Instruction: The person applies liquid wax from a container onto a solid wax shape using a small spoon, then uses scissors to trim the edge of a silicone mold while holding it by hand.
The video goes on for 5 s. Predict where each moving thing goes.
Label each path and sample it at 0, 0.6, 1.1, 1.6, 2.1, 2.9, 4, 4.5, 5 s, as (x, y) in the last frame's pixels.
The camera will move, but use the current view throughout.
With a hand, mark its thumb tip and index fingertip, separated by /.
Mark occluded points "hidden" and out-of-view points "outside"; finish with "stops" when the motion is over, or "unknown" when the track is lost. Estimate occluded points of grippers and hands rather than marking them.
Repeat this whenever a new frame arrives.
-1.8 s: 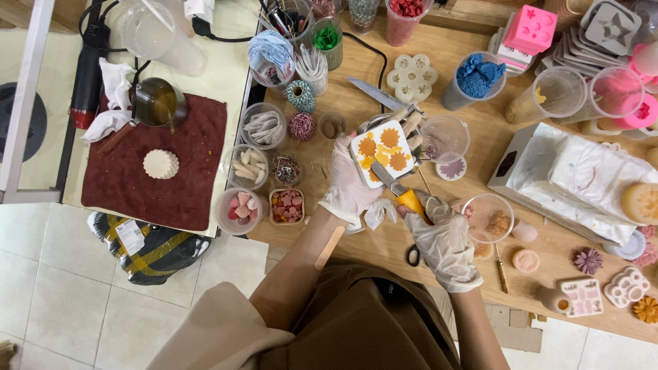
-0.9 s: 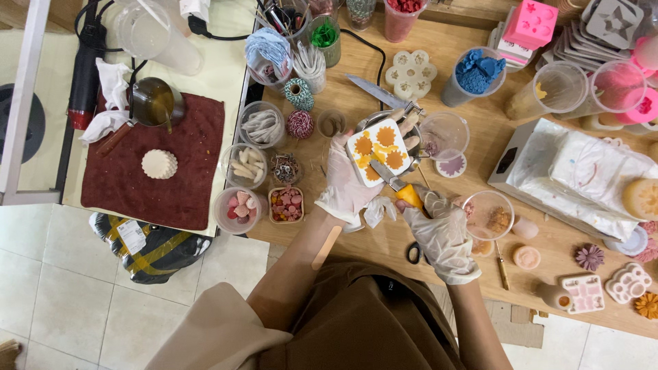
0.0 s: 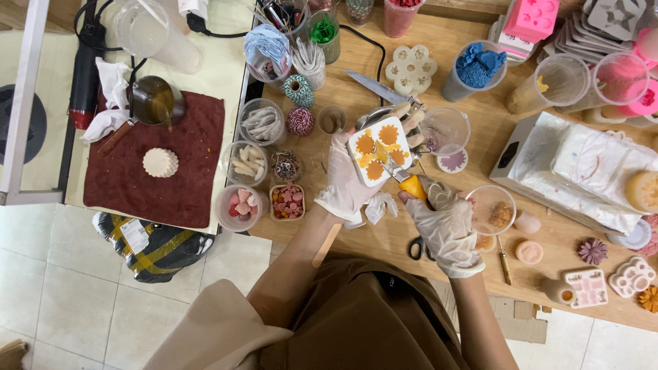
white silicone mold with four orange wax flowers: (379, 150) (377, 150) (375, 152) (374, 153) (381, 158) (378, 157) (365, 163) (377, 172) (338, 159)
yellow utility knife: (410, 185) (414, 186) (424, 186) (421, 188) (415, 193) (417, 187) (415, 179) (415, 181) (420, 201)
left hand: (351, 124)/(391, 117) (342, 124)/(397, 103) (340, 128)/(394, 109) (349, 129)/(386, 123) (362, 128)/(400, 128) (363, 130)/(394, 126) (340, 131)/(390, 123) (360, 138)/(401, 141) (317, 133)/(359, 122)
right hand: (401, 196)/(413, 182) (406, 195)/(418, 179) (416, 195)/(431, 177) (413, 199)/(428, 180) (408, 205)/(420, 184) (407, 201)/(418, 177) (409, 194)/(421, 164) (409, 194)/(418, 165) (415, 182)/(400, 191)

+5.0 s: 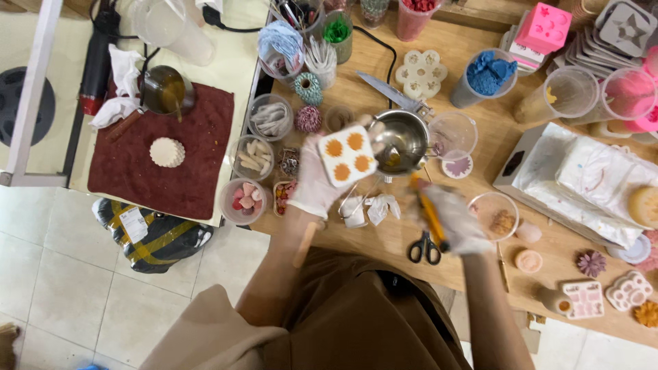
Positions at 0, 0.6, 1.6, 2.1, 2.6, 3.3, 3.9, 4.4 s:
white silicone mold with four orange wax flowers: (347, 156) (361, 151) (368, 149) (369, 146) (354, 143) (359, 144) (341, 151) (384, 155)
yellow utility knife: (426, 203) (400, 200) (413, 189) (394, 200) (422, 198) (418, 190) (418, 189) (426, 190)
left hand: (329, 129)/(371, 121) (333, 125)/(380, 116) (336, 126)/(381, 105) (339, 125)/(382, 105) (315, 125)/(373, 91) (323, 127)/(382, 97) (313, 125)/(357, 109) (366, 127)/(401, 125)
right hand: (423, 184)/(407, 193) (394, 212)/(401, 188) (404, 200)/(414, 173) (387, 213)/(392, 192) (414, 209)/(425, 190) (410, 201)/(424, 185) (410, 196)/(421, 191) (418, 199)/(433, 190)

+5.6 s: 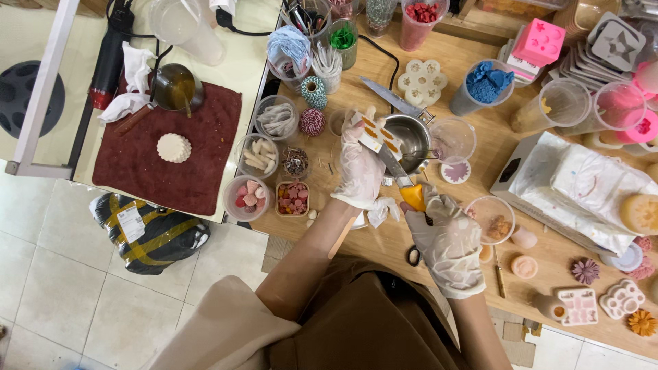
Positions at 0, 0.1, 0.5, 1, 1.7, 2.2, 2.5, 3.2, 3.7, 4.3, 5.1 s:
white silicone mold with four orange wax flowers: (377, 137) (379, 137) (379, 138) (371, 145) (366, 156) (346, 159) (364, 164) (508, 187) (549, 151) (615, 168) (615, 168)
yellow utility knife: (411, 194) (411, 194) (408, 192) (416, 188) (428, 203) (423, 215) (406, 214) (429, 238) stops
white silicone mold with pink wax shapes: (577, 306) (577, 306) (577, 306) (577, 306) (577, 306) (577, 306) (577, 306) (577, 306) (577, 306) (573, 301) (456, 281)
left hand: (360, 126)/(356, 109) (361, 127)/(355, 108) (363, 128)/(369, 115) (349, 132)/(361, 107) (340, 132)/(380, 125) (308, 135)/(355, 116) (313, 130)/(369, 115) (461, 141)/(492, 147) (519, 107)/(520, 107) (541, 142)/(530, 120) (407, 237)/(457, 224)
right hand: (405, 208)/(421, 182) (404, 207)/(419, 183) (401, 203)/(416, 178) (408, 200)/(419, 183) (419, 210)/(429, 200) (418, 229)/(422, 214) (398, 224)/(409, 213) (454, 257)/(450, 248) (570, 303)/(582, 296) (553, 313)/(584, 295) (471, 258)/(485, 238)

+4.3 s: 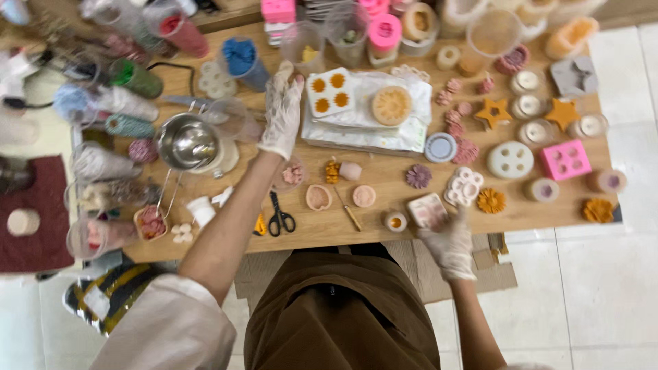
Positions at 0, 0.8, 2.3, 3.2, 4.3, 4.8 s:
yellow utility knife: (260, 223) (260, 223) (320, 208) (305, 217) (304, 198) (310, 195)
white silicone mold with pink wax shapes: (428, 211) (143, 225) (192, 182) (230, 183) (250, 178) (254, 177)
left hand: (300, 82)/(289, 67) (137, 206)/(168, 180) (191, 147)/(219, 129) (230, 152)/(262, 143) (245, 152)/(275, 148) (248, 150)/(275, 149)
right hand: (428, 230)/(455, 202) (262, 205)/(278, 184) (320, 226)/(327, 207) (314, 233)/(308, 197) (310, 212)/(308, 179) (314, 209)/(314, 177)

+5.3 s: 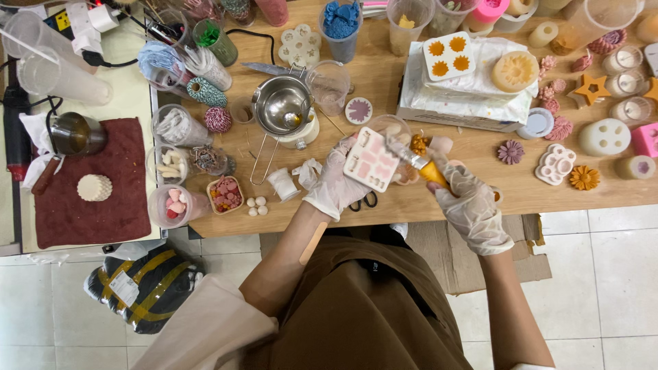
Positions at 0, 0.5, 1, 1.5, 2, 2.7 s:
yellow utility knife: (430, 171) (409, 181) (407, 174) (410, 165) (391, 184) (401, 181)
white silicone mold with pink wax shapes: (372, 159) (371, 159) (371, 163) (357, 161) (362, 148) (365, 146)
left hand: (356, 135)/(382, 136) (355, 137)/(383, 132) (354, 141)/(378, 138) (342, 140)/(367, 139) (344, 129)/(375, 120) (345, 128)/(375, 118)
right hand: (430, 188)/(433, 152) (410, 195)/(413, 165) (406, 187)/(411, 158) (415, 174)/(411, 170) (390, 199)/(398, 173) (402, 196)/(403, 170)

